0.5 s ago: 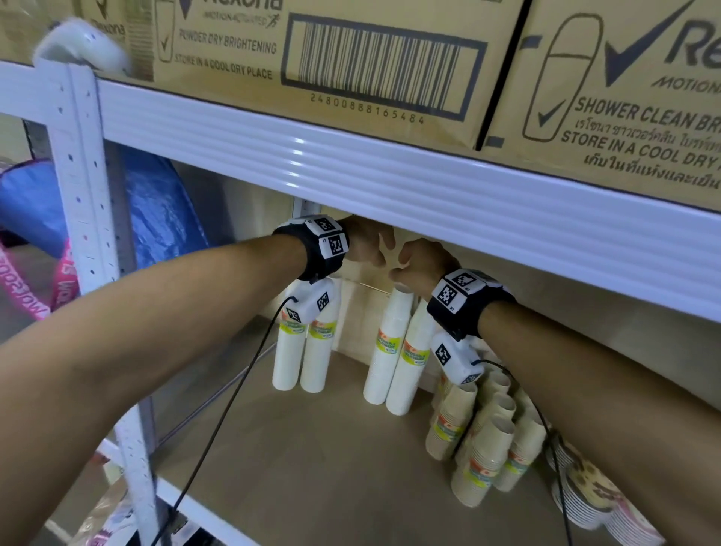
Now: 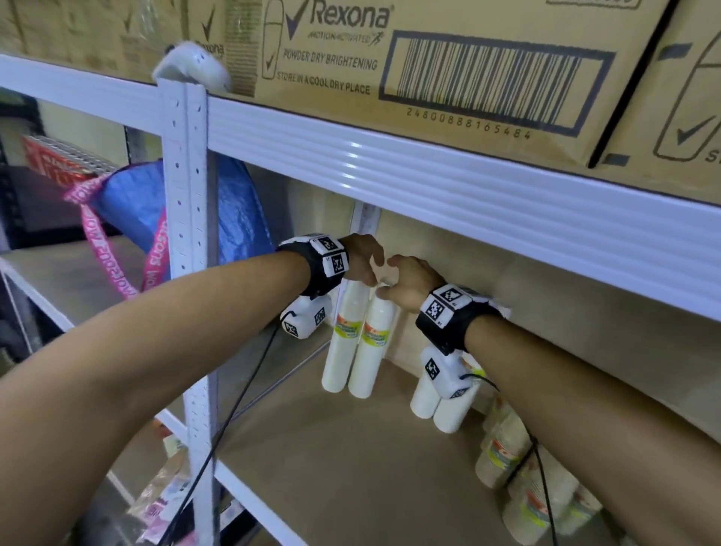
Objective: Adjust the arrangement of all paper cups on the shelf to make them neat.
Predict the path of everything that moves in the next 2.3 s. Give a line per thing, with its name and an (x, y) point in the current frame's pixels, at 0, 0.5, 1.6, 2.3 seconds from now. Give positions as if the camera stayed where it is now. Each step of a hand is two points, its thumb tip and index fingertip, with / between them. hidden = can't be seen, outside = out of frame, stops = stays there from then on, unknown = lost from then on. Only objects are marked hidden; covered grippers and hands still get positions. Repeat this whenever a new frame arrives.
tall wrapped stack of white paper cups: (346, 335) (342, 337) (418, 371) (434, 381)
tall wrapped stack of white paper cups: (374, 341) (370, 343) (448, 385) (463, 394)
left hand: (377, 281)/(381, 261) (359, 288)/(370, 272) (444, 314)/(455, 303) (458, 332)/(470, 320)
right hand: (377, 291)/(389, 261) (382, 295)/(375, 276) (457, 330)/(464, 313) (474, 346)/(478, 325)

